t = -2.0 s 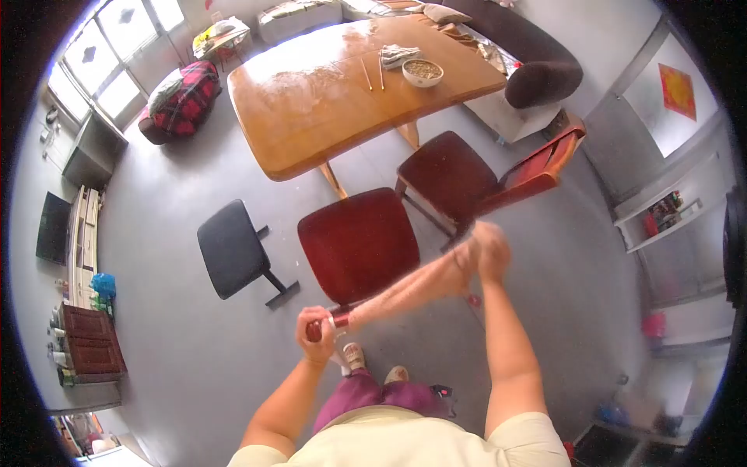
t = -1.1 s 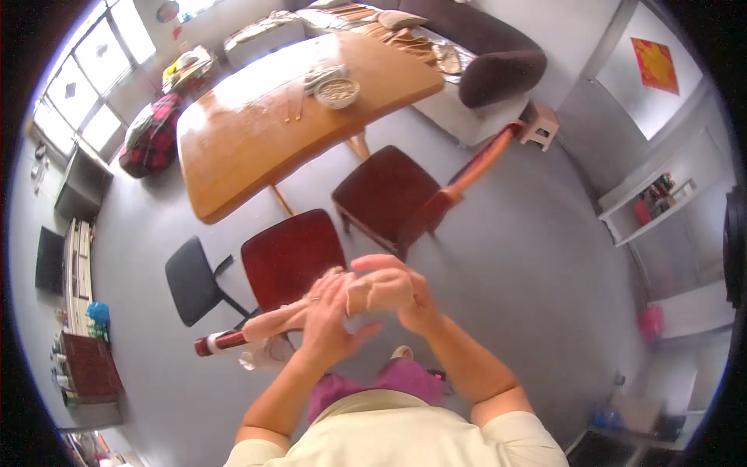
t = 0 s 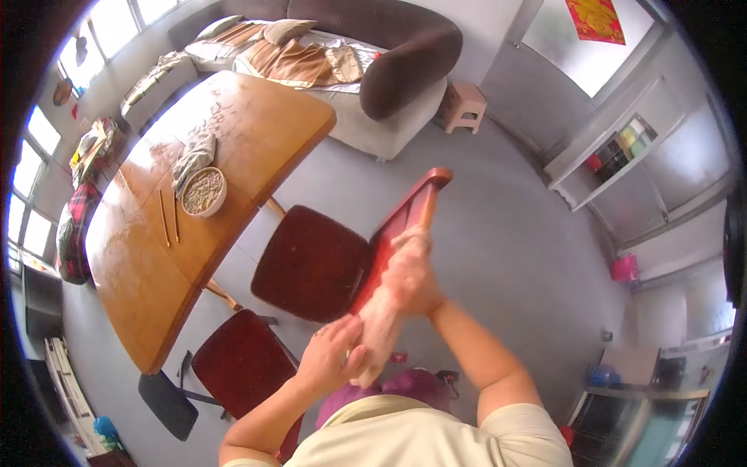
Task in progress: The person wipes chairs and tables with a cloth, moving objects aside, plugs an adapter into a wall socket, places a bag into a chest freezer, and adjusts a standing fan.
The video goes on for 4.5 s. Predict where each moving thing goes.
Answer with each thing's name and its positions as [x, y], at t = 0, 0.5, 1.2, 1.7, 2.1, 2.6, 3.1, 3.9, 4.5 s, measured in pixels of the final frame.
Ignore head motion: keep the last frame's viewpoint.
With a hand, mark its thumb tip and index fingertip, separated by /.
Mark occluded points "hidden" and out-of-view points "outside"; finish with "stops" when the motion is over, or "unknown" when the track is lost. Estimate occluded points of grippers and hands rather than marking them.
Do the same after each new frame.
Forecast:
peach cleaning cloth: [381, 313] [409, 267] [406, 252] [426, 216] [407, 130] [344, 135] [343, 204] [327, 263] [327, 296]
left hand: [365, 352]/[356, 316] [420, 311]/[384, 276] [392, 319]/[381, 311] [423, 228]/[420, 230] [403, 132]/[390, 140] [391, 175]/[362, 175] [382, 187]/[364, 195] [339, 231]/[329, 245] [363, 237]/[364, 245]
right hand: [389, 284]/[393, 281] [411, 249]/[416, 237] [414, 280]/[393, 274] [413, 194]/[415, 188] [429, 126]/[390, 110] [325, 119]/[305, 116] [330, 204]/[317, 215] [339, 251]/[321, 263] [333, 305]/[331, 316]

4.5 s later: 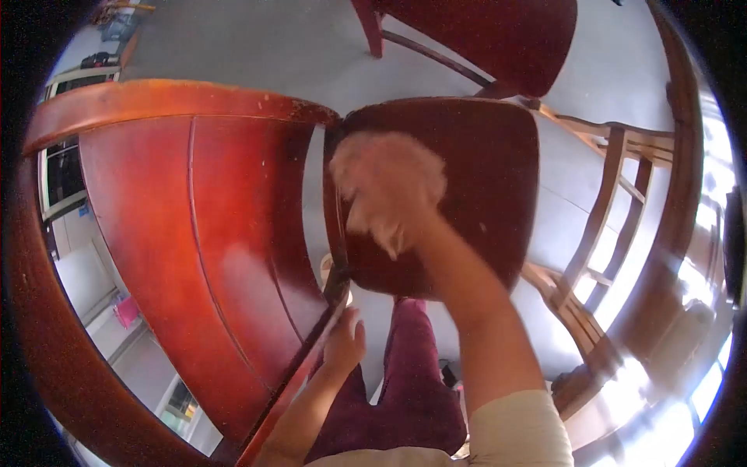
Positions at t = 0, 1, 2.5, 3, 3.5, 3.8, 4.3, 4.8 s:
peach cleaning cloth: [388, 184] [390, 155] [376, 209] [492, 219] [467, 228] [462, 217] [481, 203] [468, 280]
left hand: [360, 321]/[355, 306] [335, 317]/[330, 304] [326, 303]/[322, 291] [325, 315]/[321, 303] [340, 321]/[325, 309] [340, 315]/[326, 303] [339, 316]/[327, 302] [319, 294]/[305, 279]
right hand: [370, 171]/[364, 148] [351, 159]/[354, 137] [363, 226]/[350, 215] [476, 211]/[495, 194] [445, 228]/[465, 203] [446, 215]/[464, 185] [464, 195]/[485, 167] [451, 270]/[478, 259]

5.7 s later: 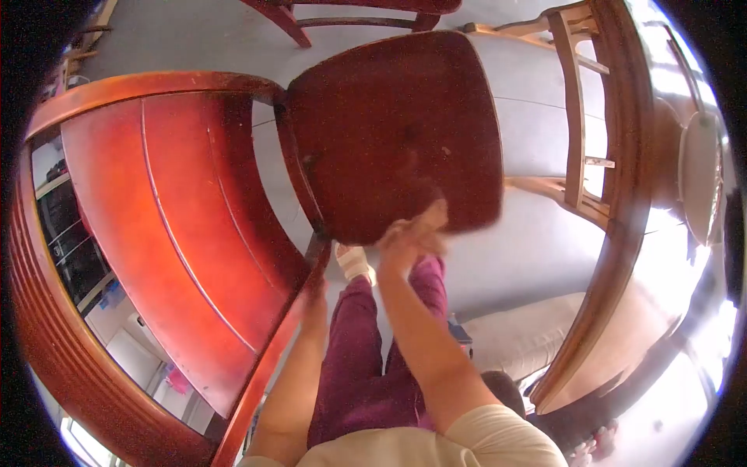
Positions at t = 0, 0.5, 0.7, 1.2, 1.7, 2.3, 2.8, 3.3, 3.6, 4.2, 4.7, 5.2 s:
peach cleaning cloth: [414, 233] [328, 261] [283, 319] [276, 315] outside [260, 377] [259, 440] [276, 337] [313, 342] [212, 337] [182, 393] outside
left hand: [321, 279]/[313, 268] [301, 303]/[300, 291] [290, 324]/[297, 309] [208, 428]/[203, 407] outside/[177, 449] [197, 464]/[192, 438] [244, 444]/[242, 421] [308, 362]/[291, 341] [316, 350]/[312, 324] [203, 366]/[212, 349] [173, 393]/[165, 378] outside
right hand: [406, 230]/[419, 220] [320, 285]/[319, 267] [291, 359]/[295, 343] [265, 352]/[273, 326] outside [262, 397]/[254, 379] outside/[281, 459] outside [290, 362]/[317, 340] [223, 323]/[231, 306] [178, 399]/[180, 360] outside/[354, 462]

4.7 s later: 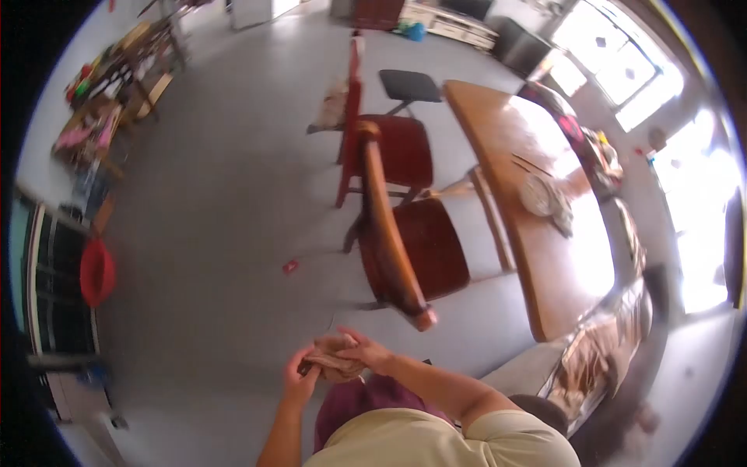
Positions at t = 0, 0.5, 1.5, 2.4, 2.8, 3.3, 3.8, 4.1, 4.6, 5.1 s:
peach cleaning cloth: [334, 357] [455, 364] [551, 305] [584, 278] [591, 274] [596, 273] [602, 289] [588, 306] [549, 337] [548, 362]
left hand: [319, 363]/[316, 348] [442, 351]/[452, 345] [539, 302]/[543, 293] [579, 271]/[581, 260] [579, 267]/[581, 258] [577, 268]/[580, 259] [576, 268]/[578, 259] [575, 269]/[578, 259] [573, 303]/[581, 298] [557, 347]/[561, 337]
right hand: [339, 352]/[337, 330] [472, 372]/[469, 354] [535, 298]/[544, 289] [581, 270]/[582, 265] [586, 265]/[589, 260] [597, 275]/[596, 272] [607, 285]/[606, 291] [591, 304]/[588, 309] [551, 334]/[548, 338] [556, 356]/[550, 346]

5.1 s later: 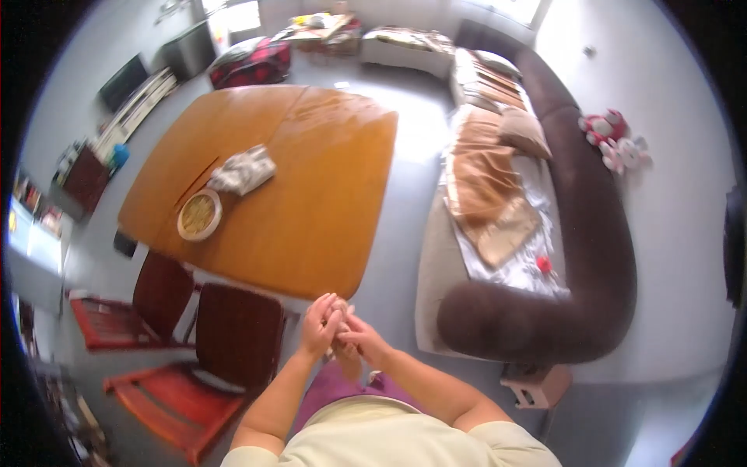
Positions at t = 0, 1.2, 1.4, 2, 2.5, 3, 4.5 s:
peach cleaning cloth: [343, 339] outside outside hidden hidden hidden hidden
left hand: [337, 314]/[333, 296] outside outside outside unknown
right hand: [339, 330]/[332, 319] outside outside unknown

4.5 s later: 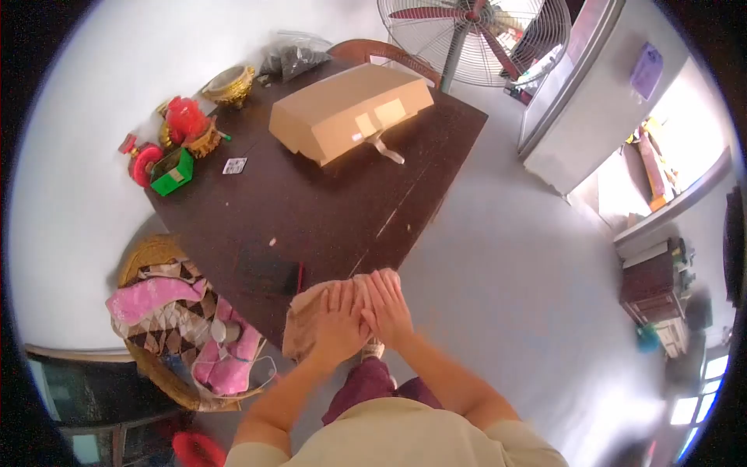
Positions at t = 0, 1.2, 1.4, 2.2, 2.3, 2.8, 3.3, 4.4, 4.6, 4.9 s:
peach cleaning cloth: [333, 313] [443, 124] [443, 121] [447, 119] [447, 119] [447, 119] [447, 119] [447, 119] [447, 119] hidden
cardboard box with loose tape: [350, 110] [350, 110] [350, 110] [350, 116] [351, 119] [355, 121] [380, 159] [471, 327] [445, 296] [396, 244]
left hand: [369, 316]/[359, 286] [465, 107]/[457, 95] [466, 105]/[460, 92] [316, 131]/[289, 142] [317, 134]/[290, 150] [326, 139]/[325, 148] [388, 200]/[373, 212] [508, 361]/[494, 364] [467, 331]/[456, 337] [400, 294]/[390, 301]
right hand: [367, 305]/[370, 277] [466, 100]/[467, 97] [462, 101]/[461, 98] [409, 82]/[410, 88] [410, 87]/[414, 92] [412, 78]/[406, 91] [429, 98]/[418, 110] [481, 273]/[467, 276] [460, 249]/[453, 250] [428, 216]/[422, 222]

